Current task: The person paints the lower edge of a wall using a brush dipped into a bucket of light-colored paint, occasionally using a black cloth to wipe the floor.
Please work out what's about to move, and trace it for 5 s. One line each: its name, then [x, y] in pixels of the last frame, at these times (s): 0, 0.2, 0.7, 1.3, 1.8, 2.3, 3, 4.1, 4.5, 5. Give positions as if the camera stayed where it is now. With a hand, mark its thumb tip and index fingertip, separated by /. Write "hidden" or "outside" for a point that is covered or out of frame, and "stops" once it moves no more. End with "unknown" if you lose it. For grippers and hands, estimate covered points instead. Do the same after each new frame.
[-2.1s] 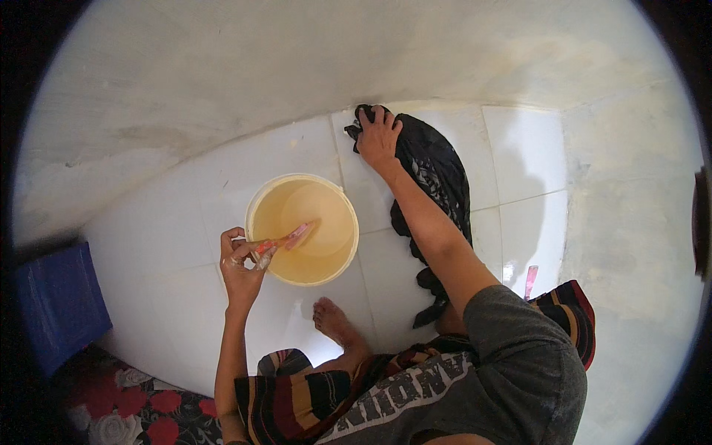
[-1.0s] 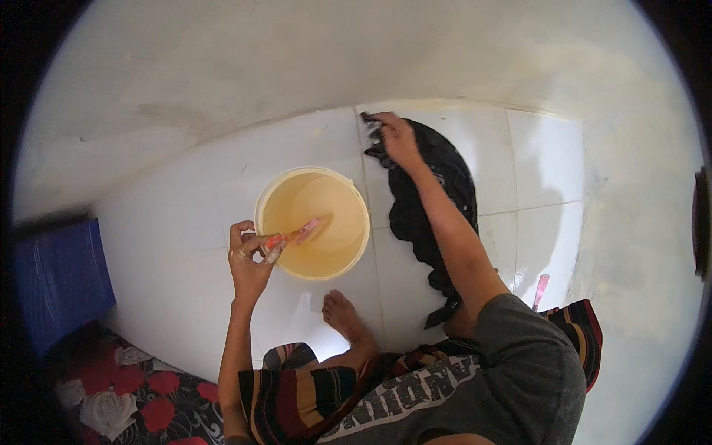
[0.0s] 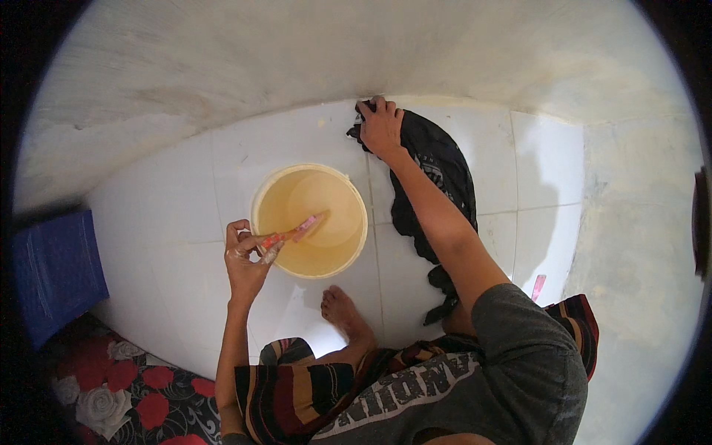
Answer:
black cloth: [436, 184] [438, 183] [438, 182] [434, 189] [452, 218] [455, 247] [458, 256] [465, 262] [453, 268] [461, 270]
paint bucket with red label: [309, 220] [310, 223] [311, 222] [306, 223] [306, 224] [305, 234] [311, 221] [317, 231] stops
orange-handled paintbrush: [293, 233] [293, 234] [292, 234] [291, 237] [283, 231] [279, 232] [285, 225] [306, 237] stops
pink putty scraper: [537, 290] [537, 290] [537, 290] [537, 290] hidden hidden hidden [558, 296] [568, 205] [565, 172]
left hand: [279, 245]/[274, 236] [280, 245]/[275, 236] [282, 246]/[276, 236] [278, 247]/[272, 237] [271, 240]/[264, 232] [271, 233]/[264, 225] [273, 226]/[264, 215] [450, 274]/[463, 257] [429, 274]/[430, 265] [416, 341]/[421, 304]
right hand: [367, 123]/[363, 105] [379, 125]/[376, 108] [364, 126]/[370, 102] [366, 114]/[363, 106] [403, 153]/[395, 148] [402, 227]/[396, 225] [414, 275]/[409, 272] [530, 309]/[544, 293] [537, 209]/[535, 195] [532, 182]/[531, 171]

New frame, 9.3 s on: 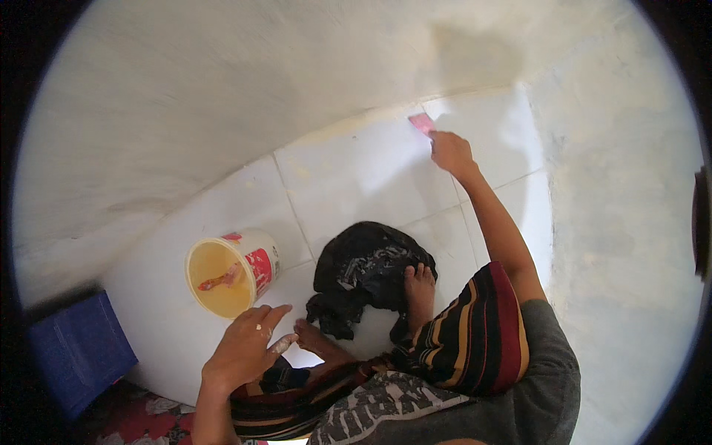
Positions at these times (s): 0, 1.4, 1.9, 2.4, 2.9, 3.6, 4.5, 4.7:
pink putty scraper: [428, 130] [415, 124] [413, 131] [410, 127] [408, 138] [422, 157] [409, 155] [411, 173]
right hand: [437, 145]/[435, 141] [424, 139]/[418, 133] [420, 145]/[416, 139] [415, 138]/[410, 131] [416, 151]/[413, 146] [429, 174]/[427, 167] [416, 171]/[412, 162] [420, 190]/[418, 186]

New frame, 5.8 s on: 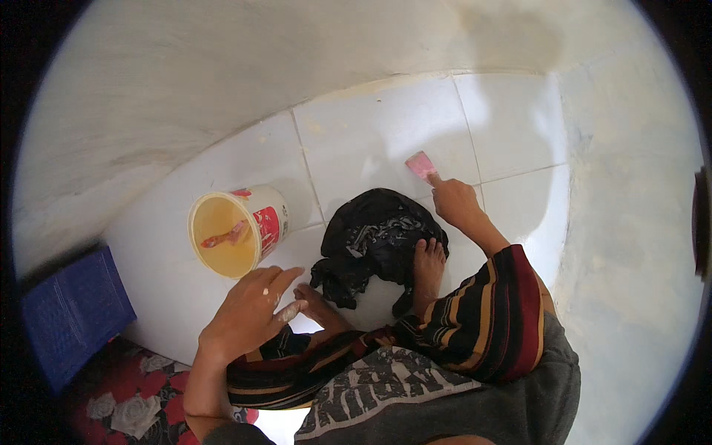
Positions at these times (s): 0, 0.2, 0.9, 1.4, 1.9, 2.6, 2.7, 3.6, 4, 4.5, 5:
pink putty scraper: [428, 175] [458, 164] [474, 142] [487, 159] [485, 117] [517, 103] [502, 99] [509, 97] [529, 152] [517, 98] [536, 123]
right hand: [441, 192]/[436, 179] [465, 185]/[462, 170] [475, 154]/[472, 145] [484, 175]/[482, 170] [483, 134]/[482, 133] [510, 116]/[511, 113] [496, 112]/[495, 115] [504, 108]/[504, 111] [517, 173]/[522, 155] [509, 116]/[505, 100] [524, 144]/[527, 124]

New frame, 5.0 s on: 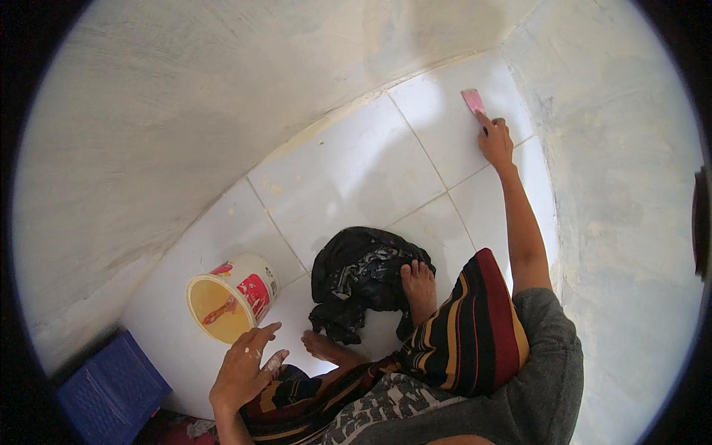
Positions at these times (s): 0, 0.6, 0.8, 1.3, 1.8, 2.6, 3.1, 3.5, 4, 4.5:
black cloth: [364, 275] [370, 271] [393, 234] [422, 143] [420, 151] [436, 137] [443, 113] [446, 111] stops
pink putty scraper: [478, 112] [502, 138] stops
left hand: [285, 355]/[275, 328] [288, 368]/[277, 338] [283, 369]/[271, 341] [287, 349]/[274, 325] [288, 343]/[275, 316] [299, 338]/[290, 310] [286, 331]/[276, 310] [285, 331]/[278, 307] stops
right hand: [483, 131]/[480, 111] [410, 217]/[412, 207] [437, 172]/[440, 163] [424, 82]/[438, 70] [429, 112]/[419, 104] [455, 99]/[451, 88] [470, 78]/[475, 69] [473, 79]/[474, 69] [465, 88]/[460, 81] [475, 81]/[475, 76]

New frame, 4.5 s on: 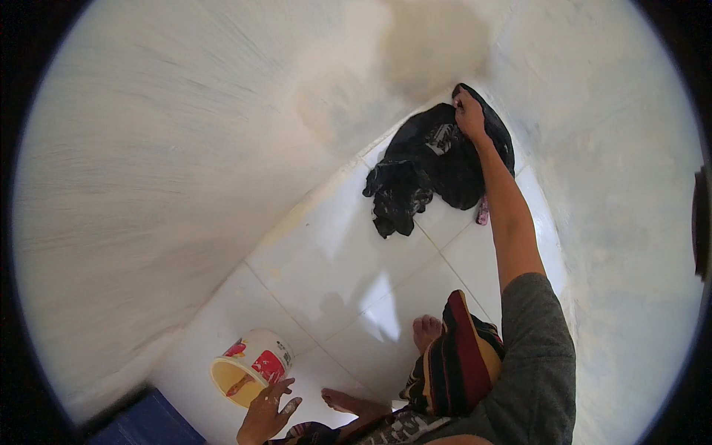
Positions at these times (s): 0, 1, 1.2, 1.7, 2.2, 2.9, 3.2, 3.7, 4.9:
black cloth: [434, 156] [434, 161] [429, 162] [426, 167] [422, 174] [417, 182] [411, 189] [401, 205] [408, 222]
left hand: [298, 401]/[289, 379] [303, 398]/[292, 378] [305, 398]/[293, 378] [307, 399]/[295, 377] [308, 400]/[294, 377] [309, 403]/[293, 381] [308, 402]/[293, 380] [314, 401]/[295, 377] [313, 411]/[287, 389]
right hand: [459, 108]/[458, 102] [453, 116]/[451, 114] [448, 121]/[444, 119] [439, 124]/[436, 124] [427, 134]/[423, 132] [413, 145]/[411, 143] [403, 151]/[401, 150] [377, 173]/[376, 171] [436, 165]/[435, 160]

